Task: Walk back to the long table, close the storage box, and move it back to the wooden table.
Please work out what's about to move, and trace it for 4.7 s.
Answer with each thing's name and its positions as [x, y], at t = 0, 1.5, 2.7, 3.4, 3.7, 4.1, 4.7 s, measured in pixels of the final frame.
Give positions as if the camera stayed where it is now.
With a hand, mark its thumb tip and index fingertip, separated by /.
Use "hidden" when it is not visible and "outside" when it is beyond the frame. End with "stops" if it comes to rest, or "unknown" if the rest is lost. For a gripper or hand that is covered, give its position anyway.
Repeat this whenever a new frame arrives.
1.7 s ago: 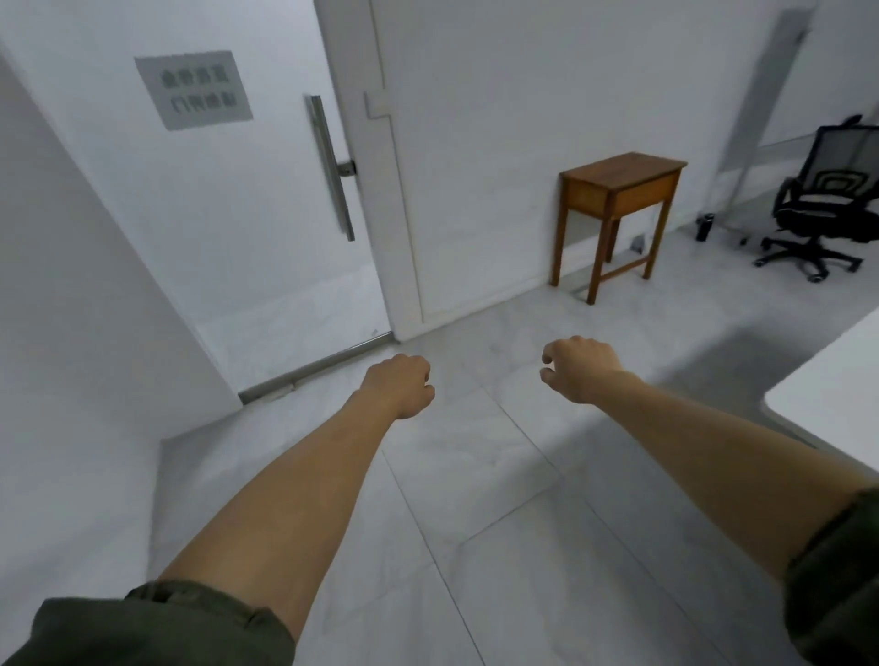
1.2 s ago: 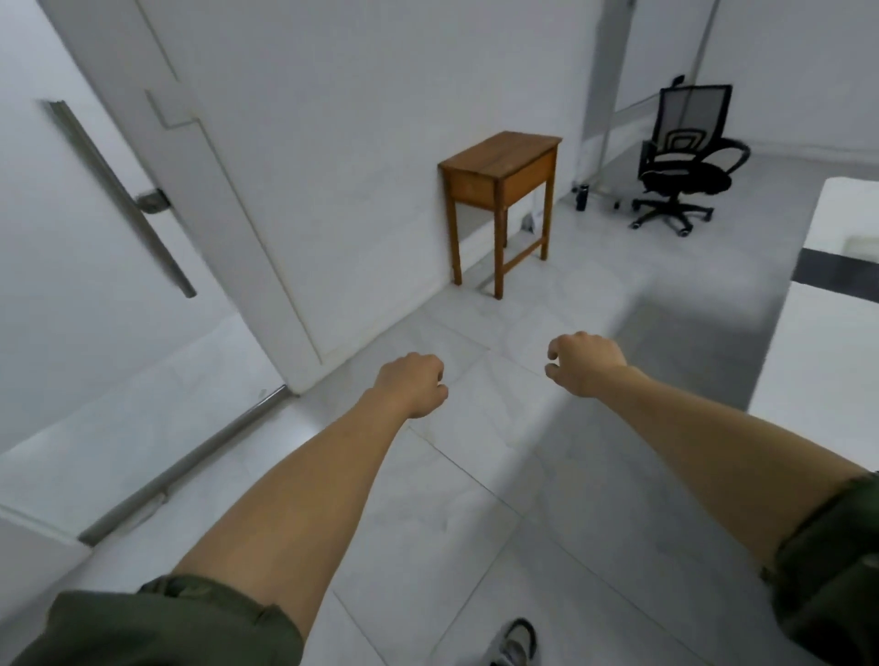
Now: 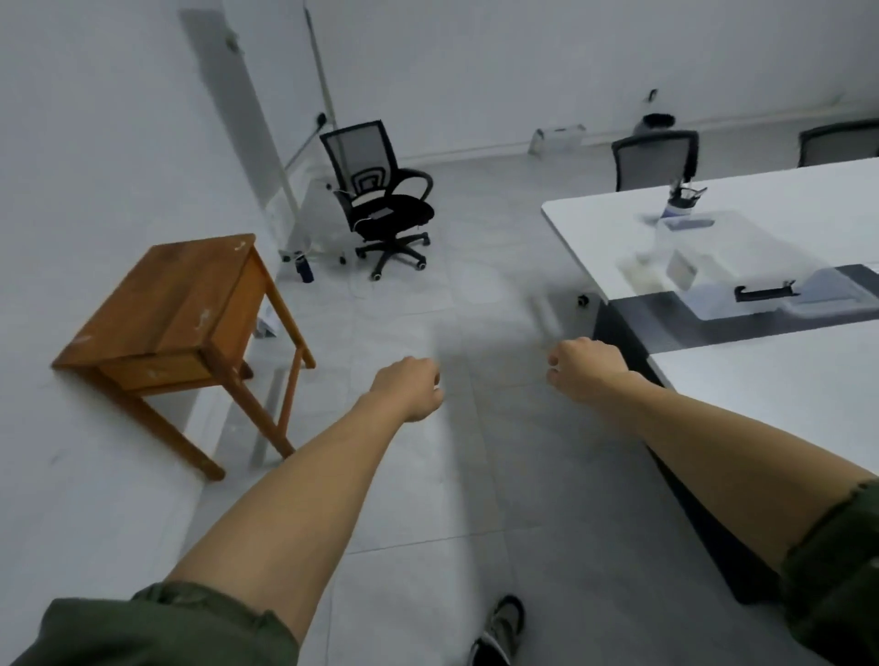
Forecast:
clear plastic box lid: [821, 291] [821, 291] [821, 291] [795, 289] [804, 269] [780, 250] [724, 267]
left hand: [438, 387]/[429, 382] [656, 178]/[654, 181] [756, 215]/[732, 222] [754, 219]/[735, 230] [751, 215]/[734, 220] [755, 187]/[744, 199] [703, 210]/[694, 213]
right hand: [557, 372]/[570, 378] [732, 192]/[739, 200] [832, 279]/[838, 290] [837, 289]/[854, 304] [854, 262]/[858, 279] [838, 248]/[828, 259] [786, 257]/[778, 279]

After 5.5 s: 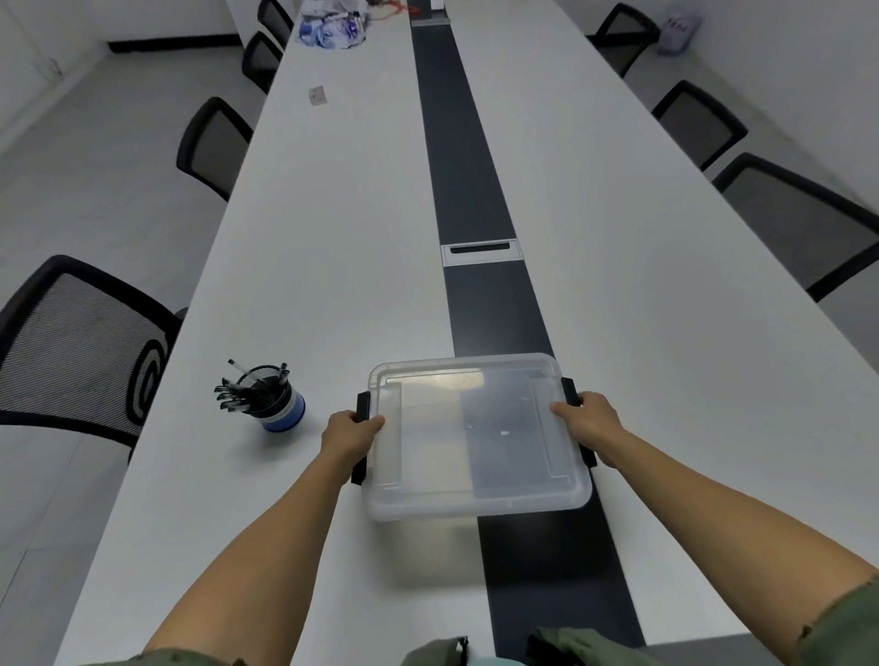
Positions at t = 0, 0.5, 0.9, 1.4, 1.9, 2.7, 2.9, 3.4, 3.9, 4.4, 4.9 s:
clear plastic storage box with black latches: [477, 450] [477, 449] [459, 410] [341, 355] outside hidden hidden hidden hidden hidden hidden
clear plastic box lid: [475, 434] [476, 434] [457, 385] [323, 294] outside hidden hidden hidden hidden hidden hidden
left hand: [380, 418]/[369, 424] [380, 417]/[366, 422] [354, 374]/[343, 386] [132, 321]/[148, 357] outside unknown
right hand: [553, 404]/[563, 407] [553, 399]/[571, 409] [528, 338]/[549, 349] [401, 229]/[427, 220] outside unknown

